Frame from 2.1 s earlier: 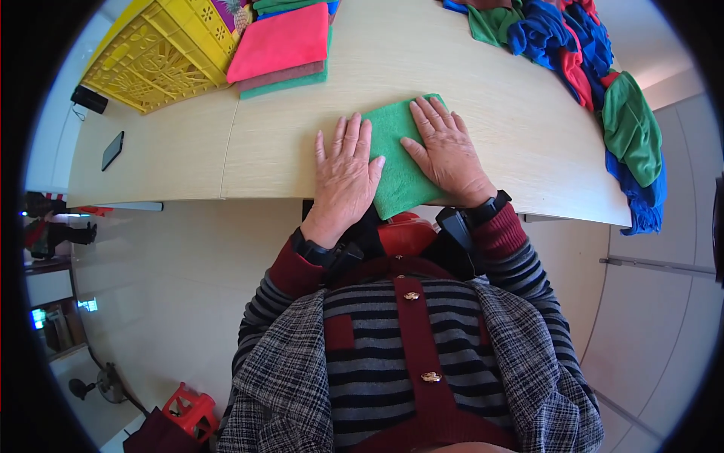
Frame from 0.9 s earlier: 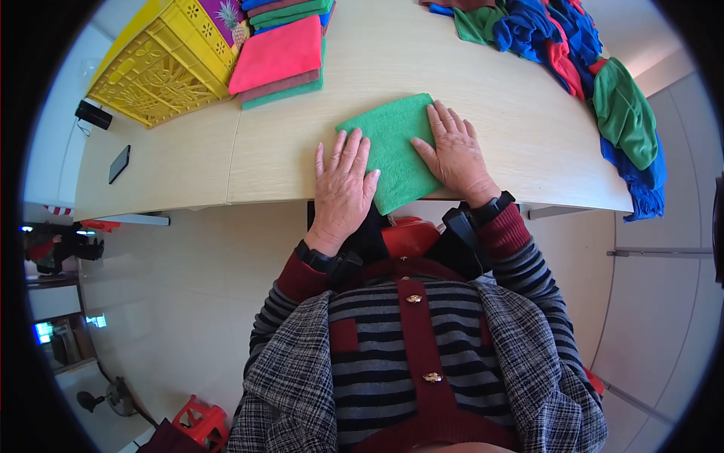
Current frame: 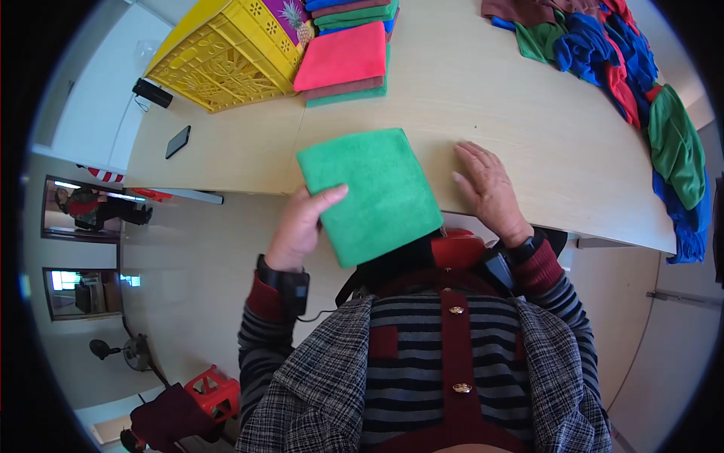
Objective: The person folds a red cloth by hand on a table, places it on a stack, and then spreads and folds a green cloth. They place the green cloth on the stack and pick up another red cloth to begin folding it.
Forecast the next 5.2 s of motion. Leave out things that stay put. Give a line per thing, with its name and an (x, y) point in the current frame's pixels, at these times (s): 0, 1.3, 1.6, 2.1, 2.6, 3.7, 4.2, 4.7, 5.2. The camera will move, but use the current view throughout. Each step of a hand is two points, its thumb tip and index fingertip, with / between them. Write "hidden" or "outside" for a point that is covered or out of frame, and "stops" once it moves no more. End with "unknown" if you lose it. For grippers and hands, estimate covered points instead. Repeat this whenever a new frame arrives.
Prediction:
folded green cloth: (371, 193) (340, 50) stops
red cloth: (619, 86) (619, 86) (619, 86) (619, 86) (616, 68) (494, 110) (494, 121) (470, 104) (482, 114)
left hand: (340, 187)/(352, 173) (330, 119)/(343, 122) (343, 166)/(347, 167) (373, 163)/(374, 165) (371, 167)/(371, 168) (375, 163)/(371, 165) (499, 113)/(500, 107) (546, 135)/(539, 124) (449, 80)/(461, 77)
right hand: (455, 179)/(458, 148) (488, 180)/(487, 159) (502, 179)/(495, 157) (609, 87)/(607, 91) (613, 79)/(616, 82) (505, 195)/(492, 184) (549, 114)/(546, 115) (541, 110)/(541, 103) (549, 126)/(540, 118)

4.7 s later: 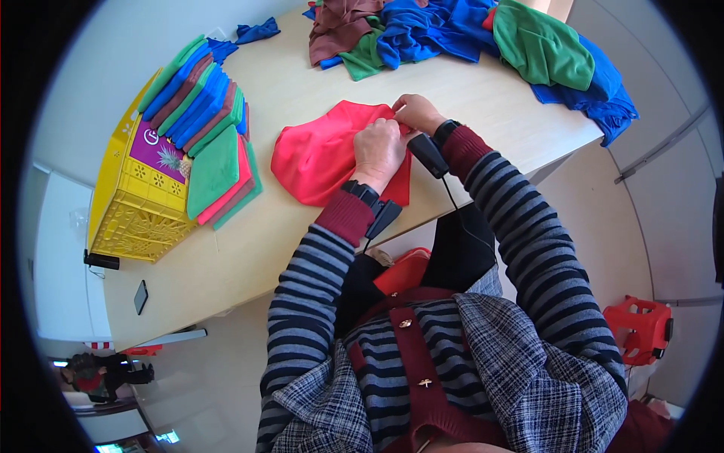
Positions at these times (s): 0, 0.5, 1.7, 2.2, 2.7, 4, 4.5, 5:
red cloth: (331, 153) (341, 157) (320, 172) (314, 188) (248, 244) (280, 229) (299, 207) (315, 200)
left hand: (403, 135)/(392, 131) (294, 152)/(303, 141) (194, 230)/(197, 218) (203, 237)/(211, 227) (142, 260)/(150, 258) (178, 286)/(183, 280) (174, 294)/(175, 286) (178, 291)/(181, 284)
right hand: (394, 116)/(393, 108) (404, 126)/(396, 123) (515, 57)/(506, 54) unknown

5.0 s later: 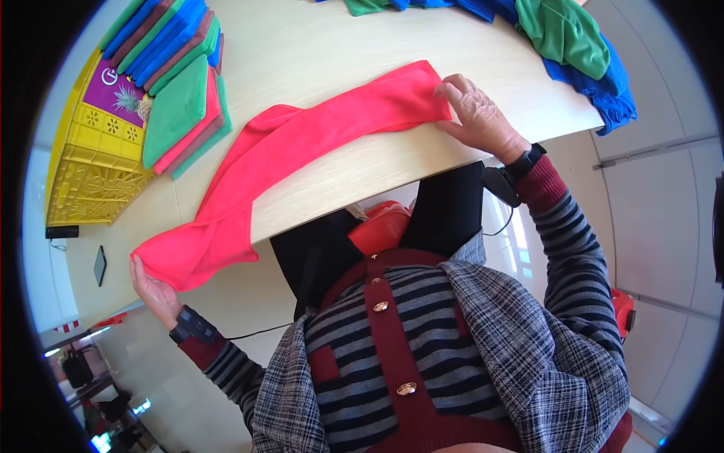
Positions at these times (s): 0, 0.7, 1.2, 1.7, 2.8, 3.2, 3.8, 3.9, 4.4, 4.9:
red cloth: (296, 142) (263, 155) (279, 140) (274, 167) (277, 146) (295, 165) (327, 174) (328, 168) (364, 36) (358, 36)
left hand: (135, 256)/(138, 247) (101, 276)/(100, 260) (97, 221)/(101, 208) (119, 199)/(121, 195) (307, 177)/(300, 162) (266, 128)/(263, 126) (251, 111)/(253, 106) (242, 105)/(243, 101) (146, 25)/(150, 22) (140, 14)/(148, 4)
right hand: (442, 109)/(437, 94) (499, 34)/(489, 22) outside (404, 22)/(400, 31) (308, 162)/(308, 174) (322, 168)/(320, 176) (402, 173)/(393, 163) (432, 148)/(422, 137) outside outside

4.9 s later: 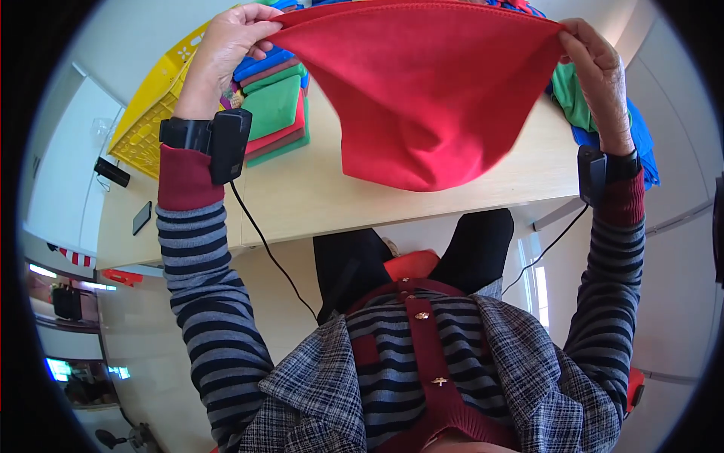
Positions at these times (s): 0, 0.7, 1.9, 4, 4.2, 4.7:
red cloth: (419, 91) (474, 75) (425, 159) (395, 151) stops
left hand: (270, 24)/(275, 18) outside (336, 202)/(337, 196) (455, 187)/(458, 182) (453, 192)/(457, 189) (451, 192)/(456, 188)
right hand: (564, 37)/(551, 30) (558, 121)/(554, 100) (464, 118)/(475, 110) (475, 198)/(475, 189) (479, 203)/(480, 195) (471, 211)/(470, 202)

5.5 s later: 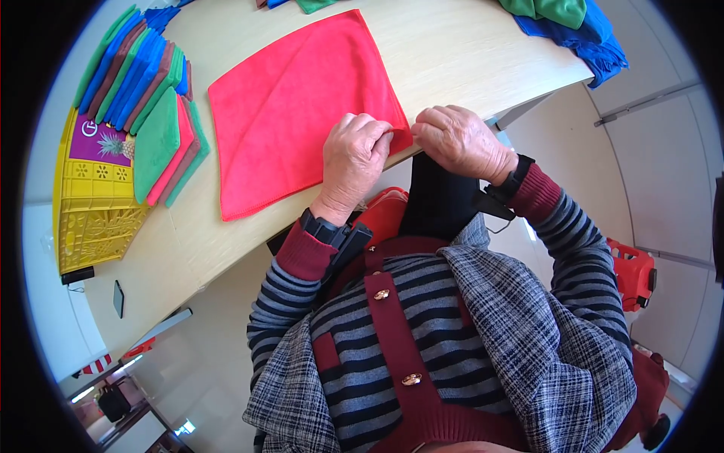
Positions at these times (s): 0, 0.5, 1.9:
red cloth: (301, 116) (301, 115) (276, 104)
left hand: (389, 134)/(387, 130) (388, 136)/(387, 132) (227, 205)/(218, 201)
right hand: (422, 138)/(416, 129) (417, 141)/(410, 131) (424, 70)/(421, 66)

